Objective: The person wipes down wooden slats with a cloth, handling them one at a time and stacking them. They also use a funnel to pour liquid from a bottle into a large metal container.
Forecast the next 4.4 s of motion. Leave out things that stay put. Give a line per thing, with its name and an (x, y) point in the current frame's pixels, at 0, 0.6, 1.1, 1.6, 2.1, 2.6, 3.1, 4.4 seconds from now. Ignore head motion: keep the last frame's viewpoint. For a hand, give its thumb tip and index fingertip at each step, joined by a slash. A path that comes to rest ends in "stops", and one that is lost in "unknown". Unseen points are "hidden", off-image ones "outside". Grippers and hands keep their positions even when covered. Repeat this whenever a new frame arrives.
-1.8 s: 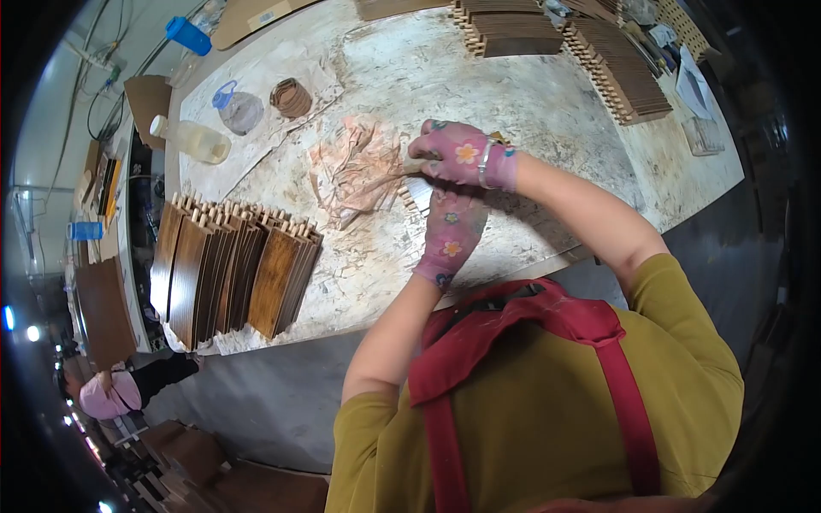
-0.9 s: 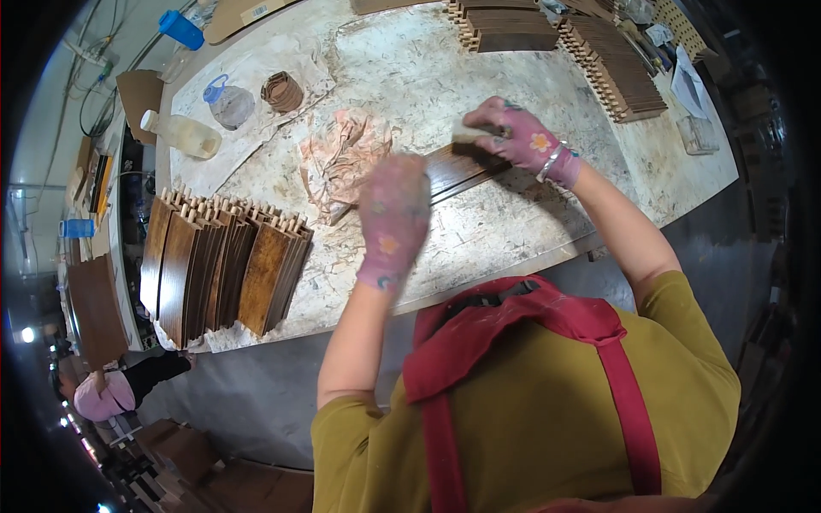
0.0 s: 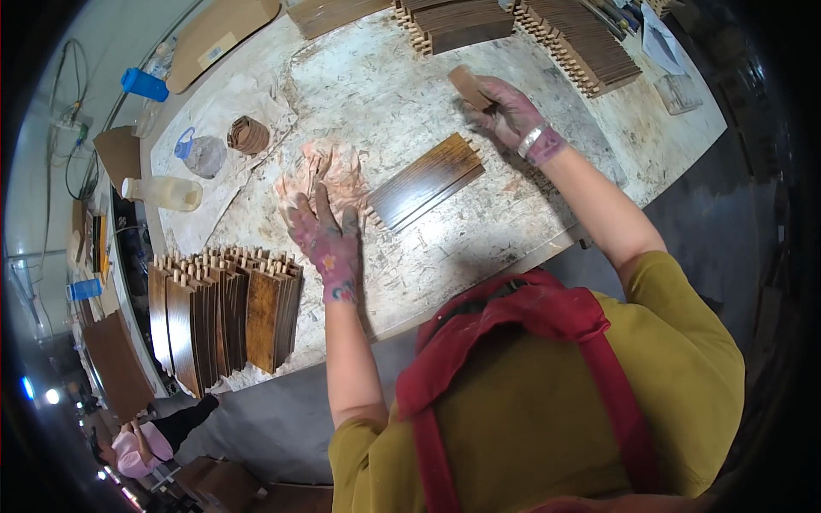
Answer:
stained pinkish cloth: (321, 180) (425, 160) (307, 165) stops
brown sanding block: (468, 87) (467, 120) (444, 121) (504, 102) (511, 132) (476, 138) (468, 135) (475, 126)
glossy wooden slat: (421, 180) (426, 177) (430, 175) (436, 173) (268, 302) (259, 322) stops
glossy wooden slat: (436, 196) (436, 196) (436, 196) (436, 196) (436, 196) (439, 177) (447, 174) (433, 181)
left hand: (349, 207)/(325, 188) (444, 181)/(436, 149) (413, 186)/(384, 152) (435, 208)/(409, 165) (288, 335)/(251, 313) (425, 209)/(410, 173) (434, 206)/(426, 171) (477, 223)/(463, 193)
right hand: (477, 82)/(465, 86) (472, 132)/(465, 118) (452, 127)/(442, 115) (498, 123)/(496, 105) (526, 137)/(513, 127) (482, 139)/(482, 134) (472, 138)/(477, 128) (477, 136)/(463, 125)

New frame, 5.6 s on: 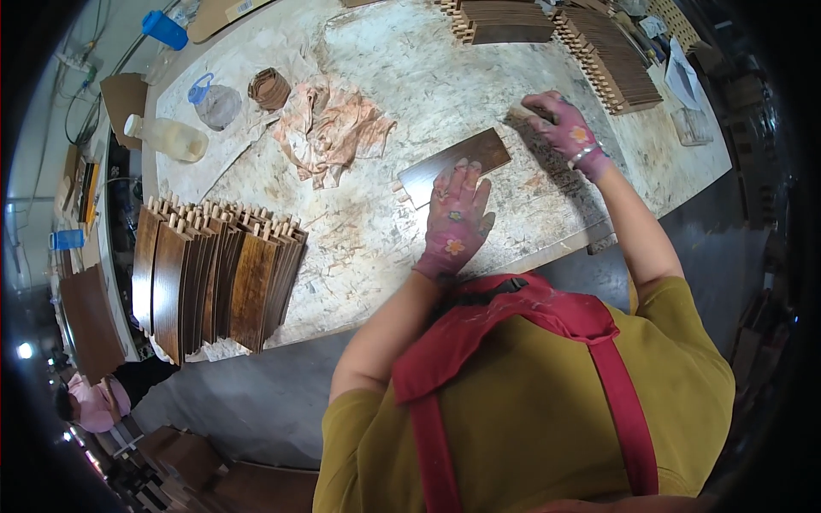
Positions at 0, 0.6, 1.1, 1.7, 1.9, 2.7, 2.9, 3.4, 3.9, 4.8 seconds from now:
stained pinkish cloth: (330, 131) (409, 165) (363, 181) (398, 159) (358, 130) (421, 56) (406, 56) stops
brown sanding block: (521, 115) (471, 132) (470, 135) (475, 135) (424, 186) (432, 182) (529, 152) (519, 137) (479, 128) (526, 127)
glossy wooden slat: (452, 165) (447, 172) (437, 182) (442, 180) (446, 170) (446, 170) (453, 171) (430, 150) (438, 150) (438, 154)
left hand: (488, 210)/(484, 180) (419, 190)/(403, 175) (381, 197)/(380, 173) (409, 177)/(414, 158) (367, 131)/(364, 117) (439, 89)/(446, 48) (449, 189)/(445, 140) (426, 172)/(419, 135) (428, 180)/(426, 141) (425, 158)/(437, 126)
right hand: (530, 120)/(525, 105) (489, 129)/(471, 124) (489, 129)/(470, 125) (495, 129)/(475, 124) (433, 183)/(420, 171) (448, 176)/(433, 169) (538, 158)/(524, 140) (528, 136)/(517, 132) (483, 137)/(483, 124) (531, 134)/(523, 129)

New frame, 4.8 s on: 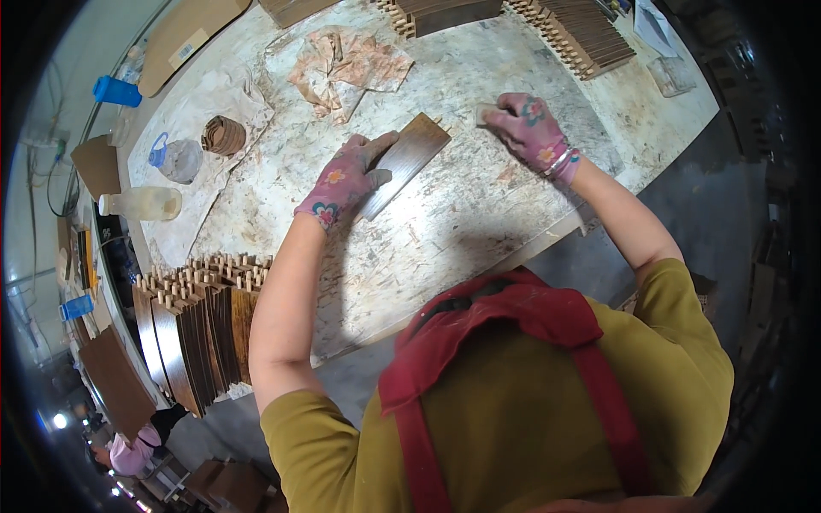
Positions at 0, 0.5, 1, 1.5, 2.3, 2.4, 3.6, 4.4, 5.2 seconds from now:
brown sanding block: (489, 117) (364, 219) (371, 148) (443, 115) (464, 120) (464, 121) hidden hidden hidden
glossy wooden slat: (403, 163) (422, 154) (422, 177) (409, 171) (409, 171) (409, 171) (409, 171) hidden hidden
left hand: (388, 172)/(395, 136) (462, 213)/(447, 191) (434, 206)/(407, 164) (379, 142)/(351, 105) (430, 312)/(430, 311) (429, 321)/(426, 317) (376, 423)/(378, 421) (240, 419)/(234, 409) (146, 364)/(134, 355)
right hand: (495, 123)/(485, 120) (387, 223)/(376, 222) (376, 156)/(372, 137) (443, 130)/(443, 109) (479, 118)/(473, 107) (475, 130)/(471, 120) (295, 428)/(291, 430) (233, 426)/(233, 423) (196, 386)/(200, 384)

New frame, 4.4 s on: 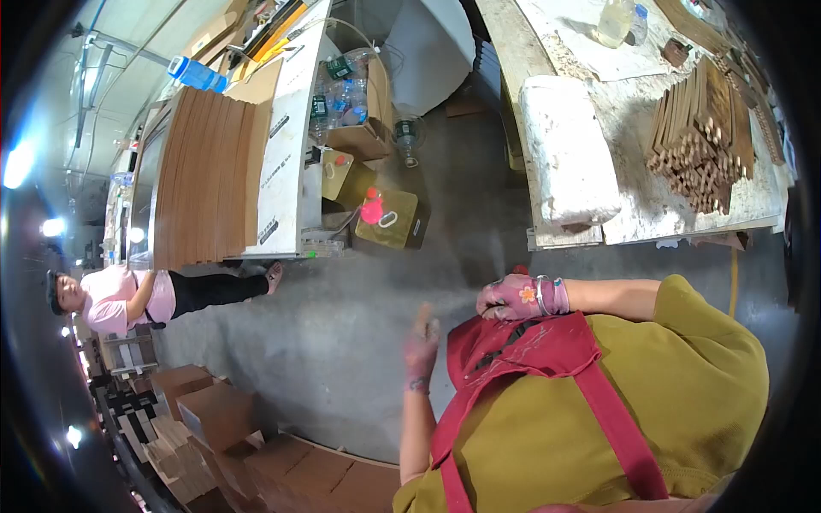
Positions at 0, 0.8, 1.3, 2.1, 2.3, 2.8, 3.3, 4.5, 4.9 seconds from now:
clear plastic bottle with blue label and white neck: hidden (340, 96) (340, 96) (340, 96) (340, 96) (340, 96) (341, 100) (340, 147) (318, 240)
white bottle cap: hidden hidden hidden hidden hidden hidden hidden (296, 135) (264, 215)
left hand: (435, 325)/(422, 309) (307, 169)/(295, 145) (312, 190)/(299, 170) (310, 192)/(295, 187) (310, 191)/(294, 184) (310, 192)/(294, 187) (305, 192)/(293, 186) (281, 171)/(269, 153) (272, 231)/(273, 196)
right hand: (490, 317)/(485, 314) (388, 244)/(390, 247) (377, 147)/(382, 145) (365, 119)/(369, 114) (369, 116)/(374, 113) (356, 122)/(360, 119) (342, 100)/(352, 84) (378, 148)/(363, 152) (375, 234)/(356, 236)

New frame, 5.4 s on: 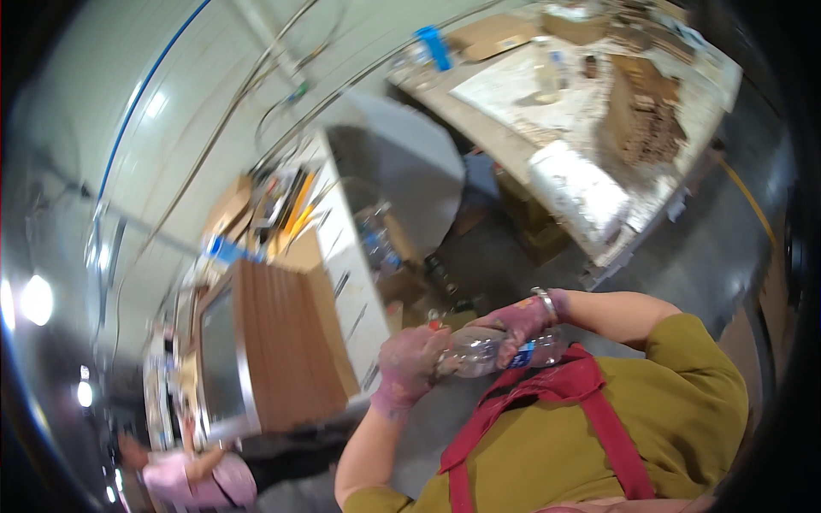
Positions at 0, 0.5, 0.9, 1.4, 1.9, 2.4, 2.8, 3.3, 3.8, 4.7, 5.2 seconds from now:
clear plastic bottle with blue label and white neck: (494, 351) (468, 372) (486, 375) (509, 374) (568, 335) (648, 292) (692, 315) (591, 341) (522, 410) (479, 405) (475, 403)
white bottle cap: (406, 363) (428, 381) (453, 381) (470, 382) (484, 299) (552, 235) (592, 190) hidden hidden hidden hidden
left hand: (458, 352)/(441, 333) (432, 398)/(424, 354) (459, 391)/(451, 368) (476, 392)/(469, 392) (491, 306)/(481, 283) (578, 202)/(582, 181) (575, 191)/(561, 163) (575, 350)/(565, 341) (517, 423)/(505, 416) (481, 415)/(473, 414) (484, 413)/(466, 413)
right hand: (505, 366)/(454, 350) (488, 388)/(446, 359) (514, 397)/(472, 355) (535, 391)/(493, 353) (582, 354)/(562, 312) (649, 318)/(645, 275) (686, 329)/(691, 307) (604, 356)/(590, 323) (551, 408)/(529, 385) (564, 413)/(562, 408) (556, 415)/(554, 412)

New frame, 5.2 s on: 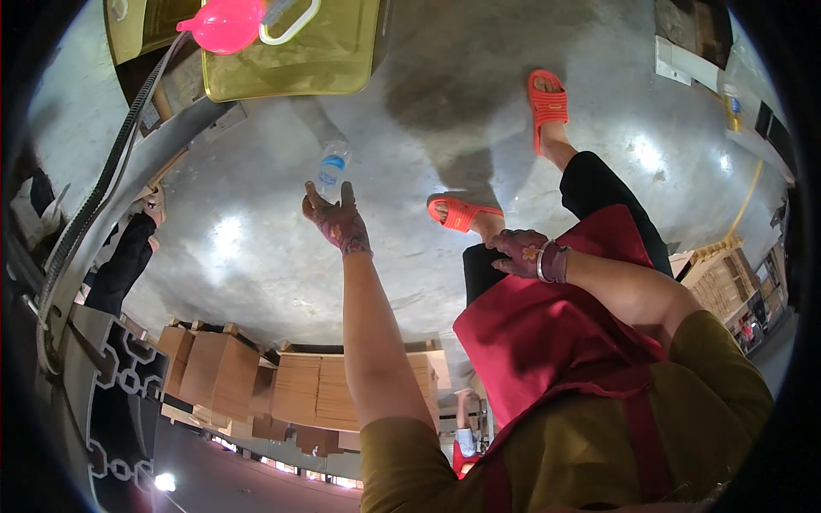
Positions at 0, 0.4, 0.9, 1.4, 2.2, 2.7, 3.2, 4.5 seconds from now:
pink plastic funnel: (228, 23) (228, 23) (231, 19) (379, 185) (405, 245) (301, 235) (314, 220) (318, 212)
left hand: (346, 188)/(309, 183) (335, 185)/(292, 183) (213, 21)/(203, 17) (346, 147)/(364, 132) (382, 248)/(370, 231) (302, 250)/(292, 238) (307, 228)/(303, 225) (319, 13)/(311, 17)
right hand: (497, 267)/(491, 245) (492, 267)/(485, 246) (484, 259)/(477, 240) (486, 177)/(468, 160) (457, 243)/(442, 214) (461, 228)/(454, 220) (461, 228)/(453, 218) (460, 211)/(456, 210)

